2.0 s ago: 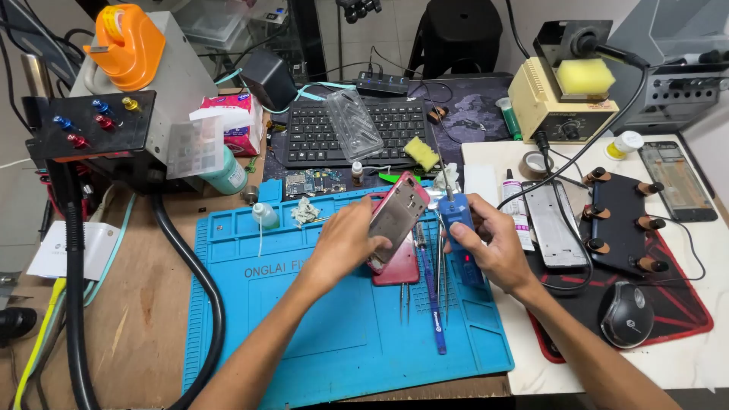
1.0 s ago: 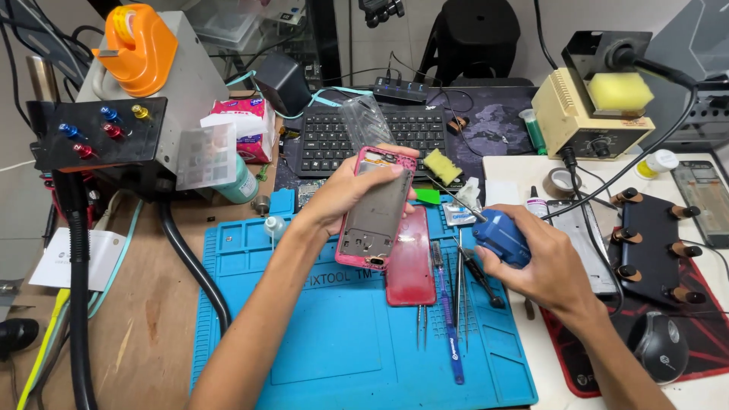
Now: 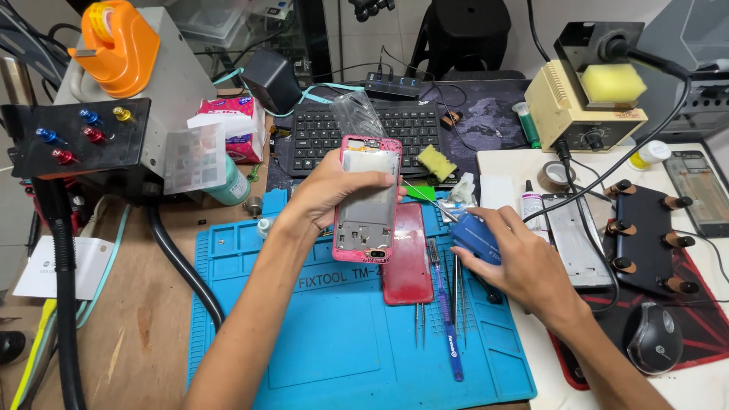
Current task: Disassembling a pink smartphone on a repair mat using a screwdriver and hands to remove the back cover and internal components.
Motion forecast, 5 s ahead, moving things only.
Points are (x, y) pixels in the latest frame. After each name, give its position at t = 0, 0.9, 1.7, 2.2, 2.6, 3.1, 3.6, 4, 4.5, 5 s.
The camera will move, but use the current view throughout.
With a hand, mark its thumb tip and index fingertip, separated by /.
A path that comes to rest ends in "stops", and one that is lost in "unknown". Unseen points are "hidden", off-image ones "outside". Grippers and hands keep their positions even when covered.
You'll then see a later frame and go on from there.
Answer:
pink smartphone frame: (367, 200) (382, 222) (371, 229) (357, 226) (380, 227) (389, 231) (383, 228) (378, 218) (387, 209) (412, 218)
blue electric screwdriver: (477, 238) (486, 248) (478, 268) stops
left hand: (403, 187)/(395, 165) (405, 202)/(395, 188) (355, 187)/(368, 196) (316, 187)/(347, 187) (383, 206)/(369, 186) (378, 199)/(380, 206) (379, 207)/(380, 209) (365, 194)/(372, 193) (383, 204)/(369, 179) (369, 197)/(372, 182)
right hand: (460, 251)/(469, 211) (456, 230)/(466, 192) (369, 189)/(366, 188) (366, 199)/(357, 184) (376, 174)/(376, 190) (382, 174)/(386, 198) (379, 178)/(374, 192) (376, 184)/(366, 182) (387, 191)/(381, 181) (407, 197)/(390, 188)

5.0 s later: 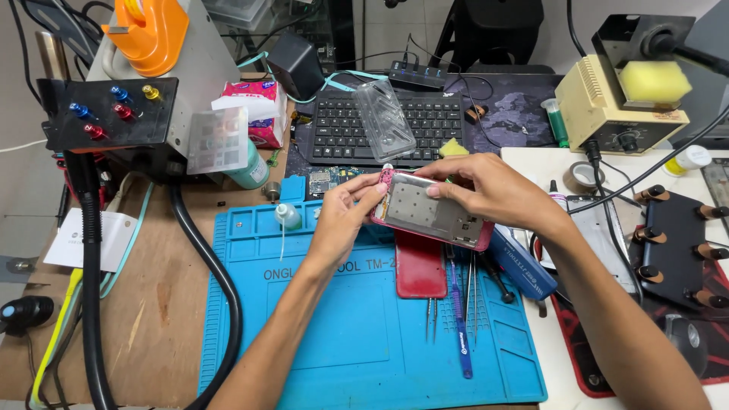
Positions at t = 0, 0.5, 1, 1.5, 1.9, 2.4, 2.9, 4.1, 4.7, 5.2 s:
pink smartphone frame: (432, 210) (418, 215) (423, 225) (410, 205) (412, 217) (418, 228) (425, 240) (410, 239) (428, 252) (449, 266)
left hand: (390, 186)/(392, 172) (381, 178)/(380, 191) (385, 186)/(384, 199) (390, 199)/(381, 153) (404, 196)/(394, 175) (415, 205)/(406, 192) (420, 213)/(412, 192) (412, 212)/(403, 195) (431, 222)/(424, 205) (419, 225)/(421, 217)
right hand: (429, 188)/(411, 178) (413, 196)/(398, 182) (419, 206)/(405, 193) (418, 187)/(408, 171) (407, 169)/(398, 157) (407, 162)/(414, 177) (411, 171)/(411, 175) (421, 179)/(411, 176) (415, 174)/(423, 191) (488, 211)/(487, 190)

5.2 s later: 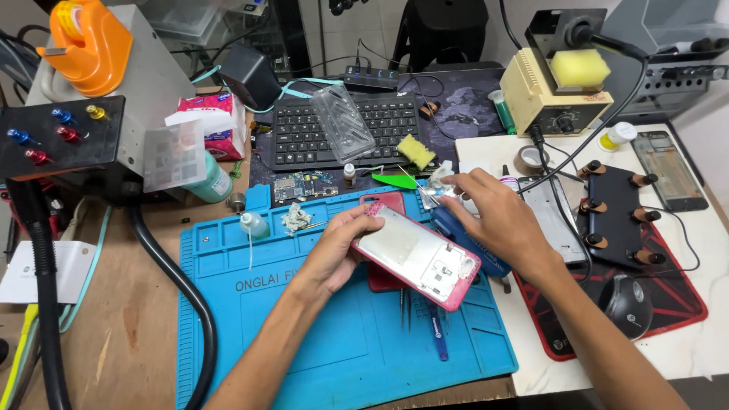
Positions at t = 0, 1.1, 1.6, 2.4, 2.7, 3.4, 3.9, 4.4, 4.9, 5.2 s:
pink smartphone frame: (416, 255) (402, 212) (401, 212) (400, 212) (401, 212) (401, 214) (401, 212) (397, 186) (388, 191) (375, 188)
blue electric screwdriver: (467, 239) (466, 224) (465, 224) (466, 223) (467, 223) (468, 224) (469, 219) (474, 203) (473, 206) (468, 209)
left hand: (384, 219)/(386, 212) (363, 196)/(371, 190) (362, 196)/(368, 189) (360, 195)/(366, 187) (360, 195)/(366, 187) (359, 195)/(366, 186) (361, 197)/(366, 187) (367, 202)/(372, 183) (371, 211)/(375, 185) (358, 196)/(364, 181)
right hand: (445, 198)/(442, 179) (450, 239)/(459, 207) (446, 238)/(459, 207) (444, 236)/(458, 202) (445, 237)/(459, 204) (442, 237)/(459, 208) (445, 231)/(459, 197) (458, 202)/(477, 176) (457, 211)/(478, 175) (451, 219)/(470, 179)

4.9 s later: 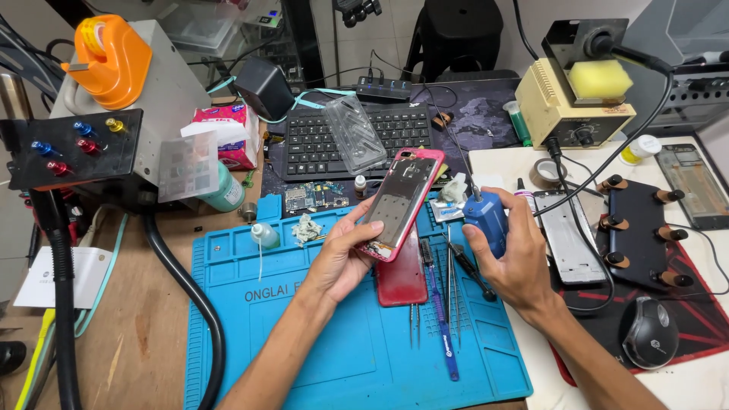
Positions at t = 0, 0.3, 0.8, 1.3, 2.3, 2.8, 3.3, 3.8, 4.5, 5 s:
pink smartphone frame: (399, 204) (385, 201) (386, 216) (360, 178) (323, 151) (318, 162) stops
blue electric screwdriver: (485, 223) (481, 227) (474, 229) (461, 234) stops
left hand: (380, 225)/(385, 197) (368, 209)/(374, 193) (349, 204)/(371, 198) (329, 176)/(352, 163) (340, 177)/(328, 140) (365, 196)/(357, 150) (363, 184)/(349, 138) (367, 189)/(338, 133) stops
right hand: (469, 227)/(491, 190) (462, 234)/(483, 193) (457, 239)/(477, 196) (440, 250)/(453, 206) (440, 256)/(446, 211) stops

